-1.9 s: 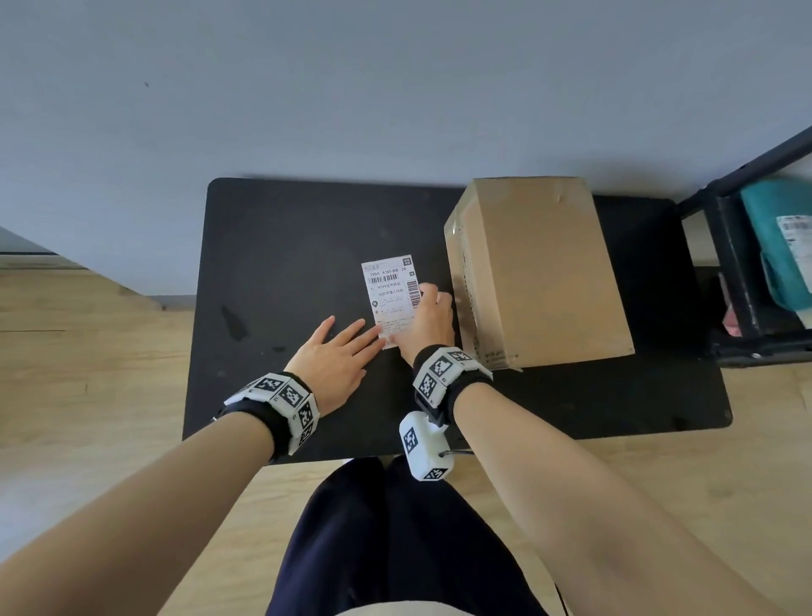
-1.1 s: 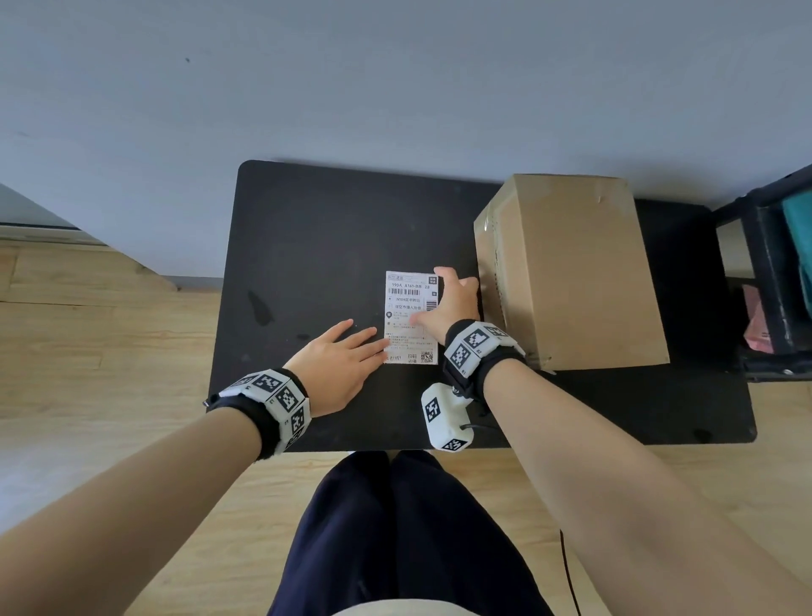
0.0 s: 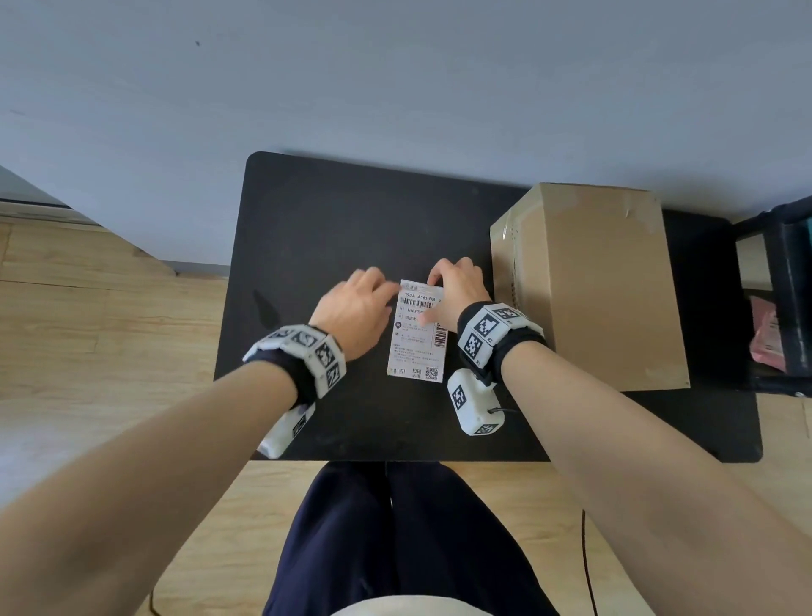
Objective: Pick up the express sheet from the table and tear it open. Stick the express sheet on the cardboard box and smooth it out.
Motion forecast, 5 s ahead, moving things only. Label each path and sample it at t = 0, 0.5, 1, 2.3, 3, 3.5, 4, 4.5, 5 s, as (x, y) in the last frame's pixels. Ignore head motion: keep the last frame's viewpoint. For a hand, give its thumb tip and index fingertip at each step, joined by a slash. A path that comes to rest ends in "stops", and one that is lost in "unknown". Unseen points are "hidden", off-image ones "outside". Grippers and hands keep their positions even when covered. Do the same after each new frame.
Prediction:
printed white shipping label: (419, 330) (421, 332) (425, 297) (481, 310) (484, 327) (482, 288) (550, 220) (555, 237) (616, 163)
blank white backing paper: hidden hidden hidden hidden hidden hidden (432, 263) (438, 311) (487, 325)
left hand: (390, 308)/(399, 287) (409, 283)/(409, 282) (393, 250)/(390, 253) (491, 225)/(498, 242) (509, 242)/(496, 253) (455, 235)/(467, 250) (360, 261)/(371, 274) (380, 295)/(384, 310) (592, 232)/(549, 185)
right hand: (419, 315)/(432, 283) (425, 314)/(433, 278) (445, 227)/(437, 240) (498, 228)/(476, 222) (505, 240)/(484, 239) (512, 222)/(492, 220) (605, 183)/(593, 180) (606, 203)/(589, 204) (646, 145)/(626, 178)

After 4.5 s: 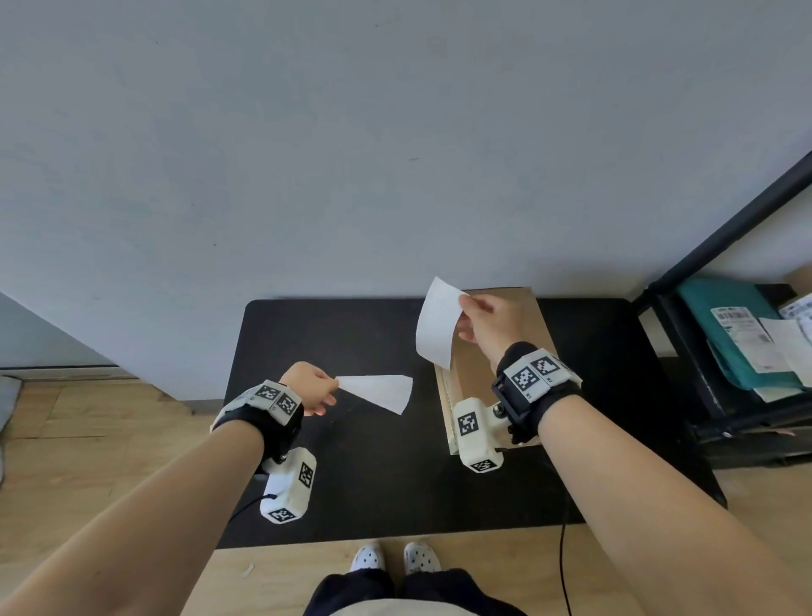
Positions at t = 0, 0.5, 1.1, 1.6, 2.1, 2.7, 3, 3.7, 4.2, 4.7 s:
printed white shipping label: (438, 323) (428, 274) (470, 290) (496, 325) (504, 354) (508, 356) (510, 356) (501, 347) (502, 356) (502, 356)
blank white backing paper: (378, 391) (404, 392) stops
left hand: (334, 384)/(335, 395) (444, 314)/(414, 291) (442, 294)/(440, 295) (476, 349)/(476, 338) (493, 369)/(479, 350) (495, 372)/(484, 354) (491, 373)/(493, 361) (493, 388)/(471, 341) (502, 400)/(472, 340) (512, 415)/(467, 341)
right hand: (465, 297)/(460, 299) (453, 262)/(444, 281) (501, 291)/(507, 291) (522, 342)/(519, 343) (524, 369)/(531, 351) (531, 368)/(544, 349) (530, 369)/(543, 348) (486, 361)/(475, 330) (519, 348)/(514, 317) (498, 364)/(480, 337)

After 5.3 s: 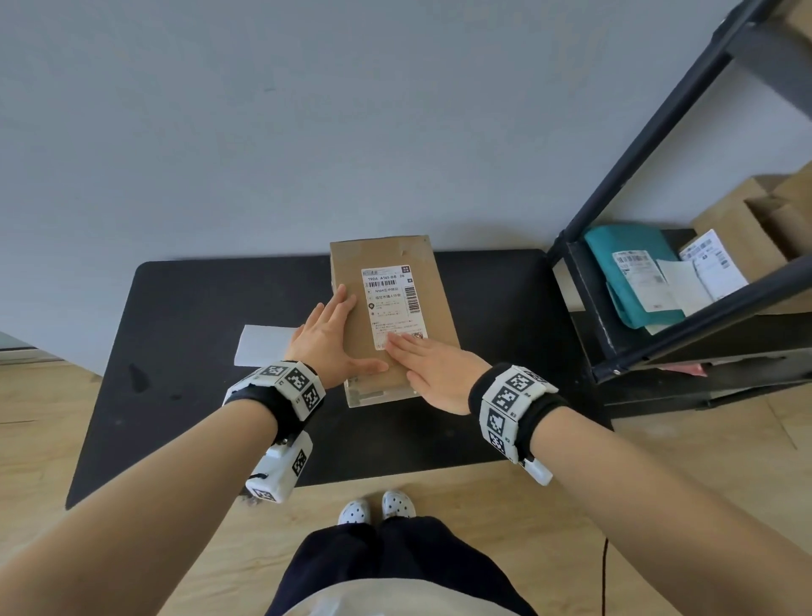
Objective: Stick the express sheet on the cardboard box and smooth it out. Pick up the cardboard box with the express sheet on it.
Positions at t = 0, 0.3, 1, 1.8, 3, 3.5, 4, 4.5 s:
printed white shipping label: (393, 306) (393, 306) (393, 306) (393, 306) (396, 306) (431, 234) (558, 103) (462, 293)
brown cardboard box: (391, 319) (391, 319) (391, 319) (391, 319) (394, 322) (427, 248) (537, 130) (453, 321)
left hand: (390, 363)/(350, 292) (390, 365)/(350, 291) (388, 364)/(347, 287) (390, 365)/(344, 284) (388, 339)/(356, 339) (412, 300)/(381, 283) (507, 213)/(459, 192) (419, 349)/(408, 319)
right hand: (407, 367)/(386, 336) (434, 364)/(423, 327) (412, 282)/(405, 257) (416, 366)/(392, 339) (425, 333)/(452, 333) (488, 306)/(497, 269) (627, 248)/(631, 175) (510, 361)/(508, 324)

